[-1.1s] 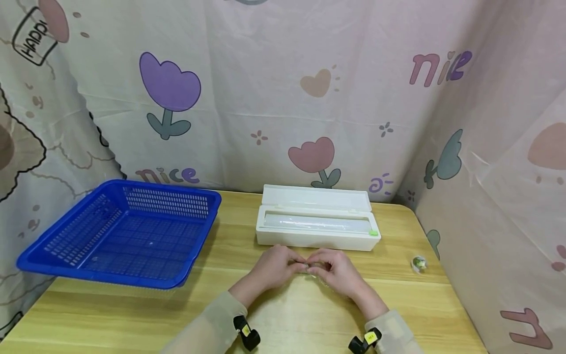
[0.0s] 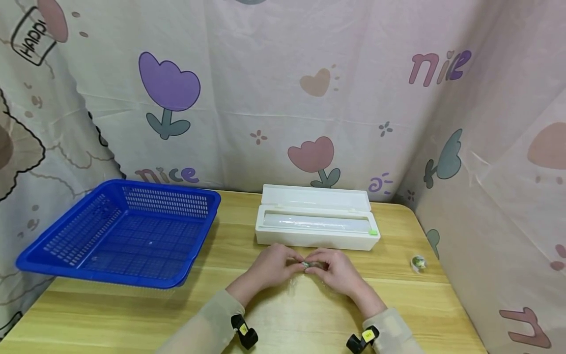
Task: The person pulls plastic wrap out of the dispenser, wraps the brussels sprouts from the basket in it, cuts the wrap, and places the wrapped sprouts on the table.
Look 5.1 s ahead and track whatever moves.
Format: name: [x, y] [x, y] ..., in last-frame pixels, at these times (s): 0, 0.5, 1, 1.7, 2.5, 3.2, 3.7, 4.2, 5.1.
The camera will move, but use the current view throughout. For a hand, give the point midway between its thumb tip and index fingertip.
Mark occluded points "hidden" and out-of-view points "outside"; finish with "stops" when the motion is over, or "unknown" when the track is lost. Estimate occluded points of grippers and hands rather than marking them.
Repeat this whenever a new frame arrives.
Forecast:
brussels sprout in plastic wrap: [308, 265] [307, 268] [303, 276] stops
left hand: [300, 268] [299, 273] [300, 281] [300, 281] [298, 280] [294, 287] [295, 284] [292, 282] [296, 280]
right hand: [299, 270] [299, 273] [301, 281] [297, 282] [296, 278] [292, 281] [296, 279] [294, 279] [295, 286]

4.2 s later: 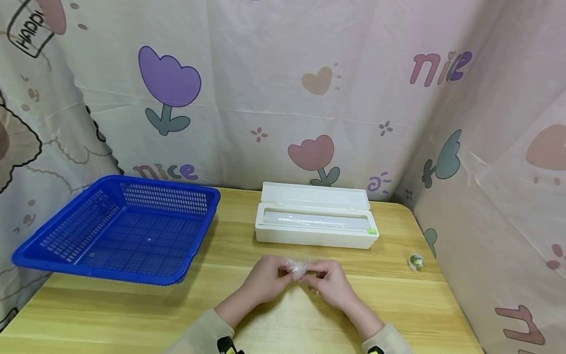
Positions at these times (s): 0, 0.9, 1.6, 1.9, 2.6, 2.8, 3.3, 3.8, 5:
brussels sprout in plastic wrap: [298, 270] [301, 270] [304, 273] [302, 275] [302, 285] [301, 289] [298, 295] [301, 298] [302, 282]
left hand: [292, 280] [296, 278] [297, 284] [296, 287] [295, 288] [297, 285] [298, 294] [297, 305] [296, 288]
right hand: [293, 277] [295, 284] [299, 279] [296, 277] [293, 283] [293, 288] [291, 300] [291, 312] [292, 290]

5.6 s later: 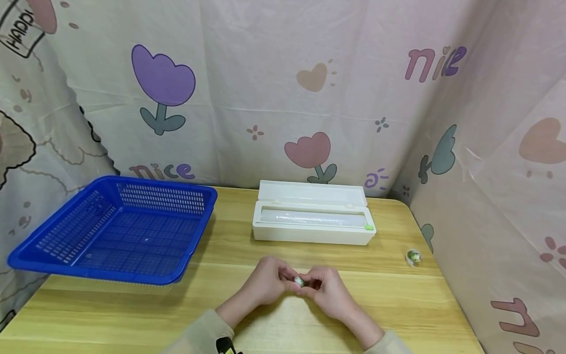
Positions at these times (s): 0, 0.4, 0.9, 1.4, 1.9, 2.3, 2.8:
brussels sprout in plastic wrap: [300, 281] [298, 280] [304, 272] [332, 266] [391, 262] [411, 265] [409, 267]
left hand: [295, 287] [294, 284] [298, 278] [296, 276] [287, 278] stops
right hand: [290, 291] [290, 287] [298, 279] [328, 271] [388, 267] [410, 270] [410, 269]

